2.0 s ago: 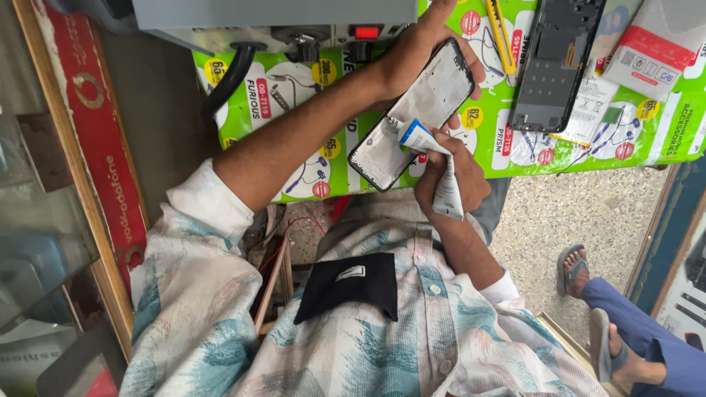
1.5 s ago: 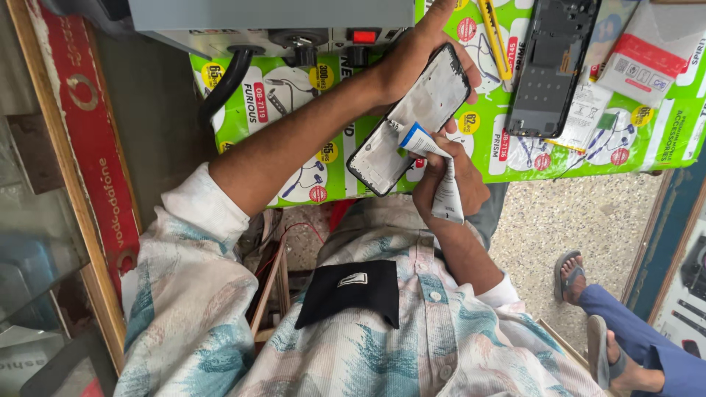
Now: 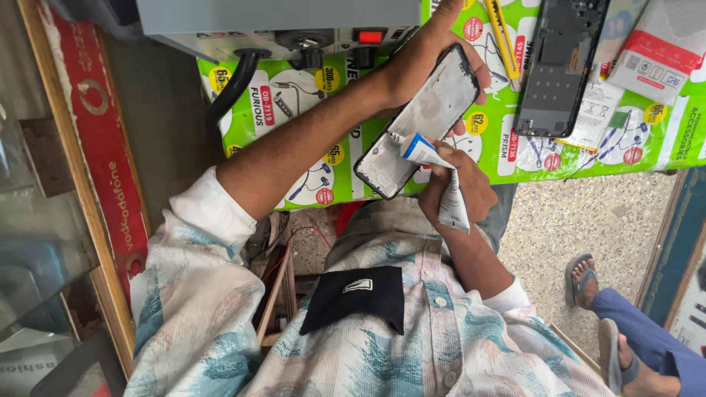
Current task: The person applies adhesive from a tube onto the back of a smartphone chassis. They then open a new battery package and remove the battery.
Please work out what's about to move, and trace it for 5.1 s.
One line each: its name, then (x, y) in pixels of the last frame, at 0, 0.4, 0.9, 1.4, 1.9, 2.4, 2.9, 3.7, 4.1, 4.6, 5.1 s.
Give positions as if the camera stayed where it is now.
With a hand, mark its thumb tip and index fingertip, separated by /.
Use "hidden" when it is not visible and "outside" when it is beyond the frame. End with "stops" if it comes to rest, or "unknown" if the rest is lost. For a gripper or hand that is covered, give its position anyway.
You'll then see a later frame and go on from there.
silver smartphone chassis with black rim: (417, 120) (421, 120) (420, 121) (420, 121) (422, 119) (423, 118) (422, 118) (427, 120) (428, 104) (438, 71) (455, 60)
white and blue adhesive tube: (443, 178) (446, 177) (441, 182) (436, 191) (440, 189) (434, 196) (433, 195) (545, 75) (541, 68) (498, 82) (473, 75)
left hand: outside/(479, 91) outside/(483, 91) outside/(483, 88) outside/(483, 86) outside/(486, 82) outside/(487, 83) outside/(489, 82) (466, 81)/(480, 16) (420, 169)/(354, 120) (411, 128)/(363, 53) (415, 133)/(386, 61)
right hand: (440, 154)/(443, 147) (443, 157)/(450, 148) (438, 157)/(441, 155) (435, 160)/(437, 160) (437, 162)/(439, 160) (431, 167)/(432, 168) (431, 170)/(432, 169) (599, 58)/(558, 10) (542, 38)/(527, 20) (469, 59)/(477, 32) (441, 61)/(446, 45)

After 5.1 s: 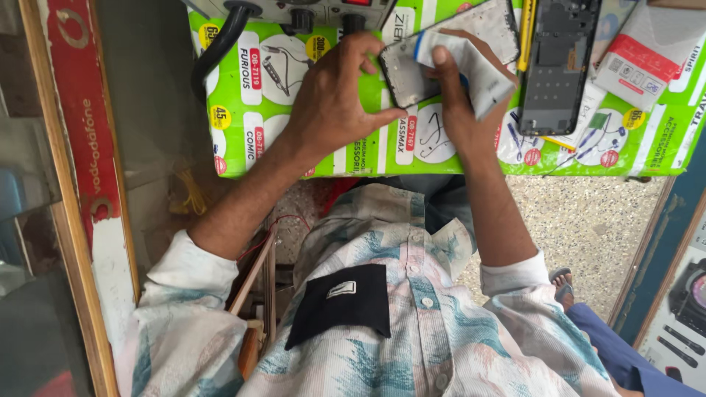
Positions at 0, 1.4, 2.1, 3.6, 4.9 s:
white and blue adhesive tube: (466, 68) (450, 90) (453, 90) (449, 93) (456, 102)
left hand: (405, 123)/(381, 44) (406, 125)/(378, 70) (407, 125)/(382, 65) (406, 118)/(386, 54) (408, 116)/(386, 52)
right hand: (436, 51)/(443, 37) (428, 67)/(435, 54) (427, 67)/(431, 57) (427, 70)/(429, 60) (436, 79)/(437, 72)

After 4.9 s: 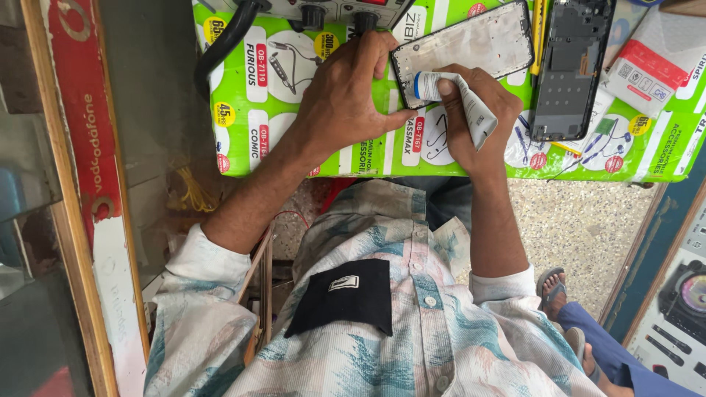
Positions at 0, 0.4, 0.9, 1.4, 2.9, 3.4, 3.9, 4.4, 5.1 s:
silver smartphone chassis with black rim: (462, 54) (461, 54) (461, 54) (460, 56) (460, 77) (459, 78) (460, 77) (448, 89) (443, 90)
white and blue adhesive tube: (461, 103) (464, 106) (468, 109) (470, 111) (470, 81) (472, 80) (476, 80) (504, 72) (557, 93)
left hand: (411, 115)/(393, 51) (412, 115)/(393, 49) (411, 115)/(392, 49) (410, 116)/(393, 49) (394, 112)/(395, 42) (393, 110)/(396, 41) (394, 110)/(398, 41) (385, 101)/(402, 34) (373, 80)/(374, 69)
right hand: (442, 79)/(443, 72) (444, 82)/(445, 76) (449, 87)/(448, 81) (449, 90)/(448, 83) (442, 74)/(443, 73) (443, 72)/(444, 71) (448, 74)/(450, 71) (474, 57)/(463, 63) (561, 74)/(561, 52)

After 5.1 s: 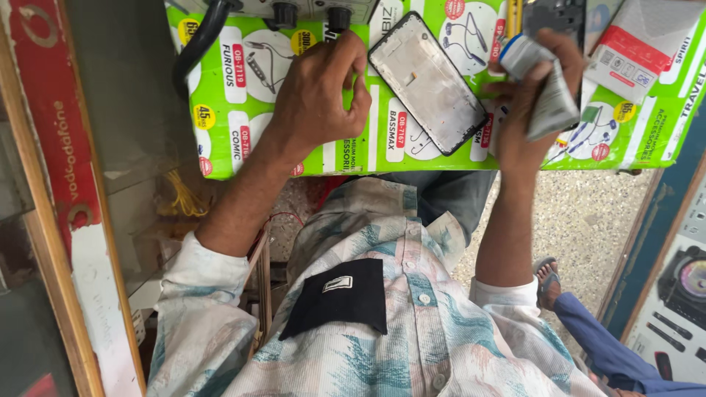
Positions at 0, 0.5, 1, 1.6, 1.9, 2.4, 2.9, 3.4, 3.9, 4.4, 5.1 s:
silver smartphone chassis with black rim: (428, 84) (424, 75) (429, 63) (434, 67) (436, 73) (432, 75) (433, 75) (432, 75) (425, 78) stops
white and blue adhesive tube: (543, 83) (506, 118) (558, 83) (567, 79) (539, 76) (515, 68) (514, 70) (503, 73) (495, 78) (484, 81) (509, 89)
left hand: (358, 77)/(357, 65) (404, 136)/(394, 45) (378, 129)/(396, 63) (402, 134)/(404, 56) (396, 137)/(407, 58) (396, 139)/(408, 52) (399, 142)/(402, 64) (397, 143)/(402, 65) (392, 144)/(396, 65) (387, 147)/(391, 67) (392, 149)/(398, 57)
right hand: (545, 63)/(545, 41) (505, 100)/(513, 80) (552, 62)/(527, 44) (562, 61)/(538, 41) (528, 55)/(519, 59) (505, 46)/(508, 37) (503, 47)/(506, 37) (495, 51)/(497, 40) (486, 69)/(495, 45) (474, 61)/(479, 47) (499, 61)/(492, 58)

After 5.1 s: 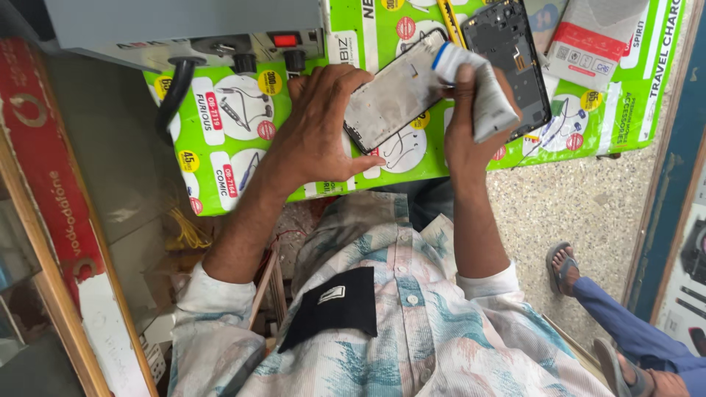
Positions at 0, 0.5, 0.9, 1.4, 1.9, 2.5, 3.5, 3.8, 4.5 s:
white and blue adhesive tube: (479, 90) (454, 88) (447, 90) (447, 88) (445, 91) (437, 97) (431, 101) stops
right hand: (464, 66)/(459, 62) (449, 69)/(447, 56) (445, 71)/(442, 58) (441, 70)/(438, 58) (441, 74)/(438, 59) (433, 80)/(429, 64) (426, 85)/(423, 74) (425, 92)/(424, 73) (422, 93)/(421, 73)

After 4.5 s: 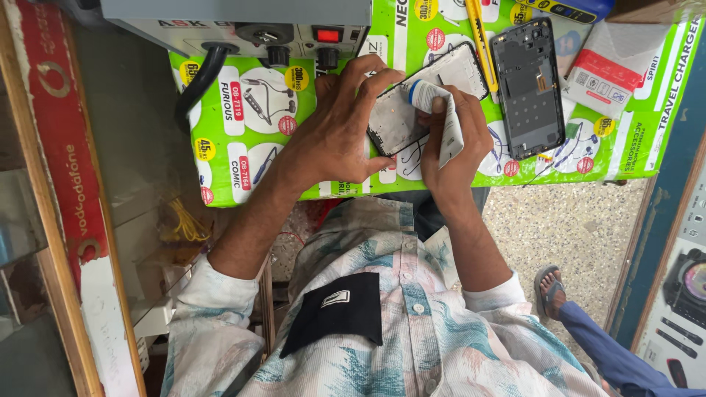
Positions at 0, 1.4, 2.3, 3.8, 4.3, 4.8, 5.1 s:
white and blue adhesive tube: (443, 116) (441, 121) (433, 122) (429, 124) (433, 121) stops
right hand: (438, 106)/(439, 87) (432, 103)/(430, 90) (428, 108)/(424, 92) (419, 107)/(419, 94) (423, 104)/(421, 92) stops

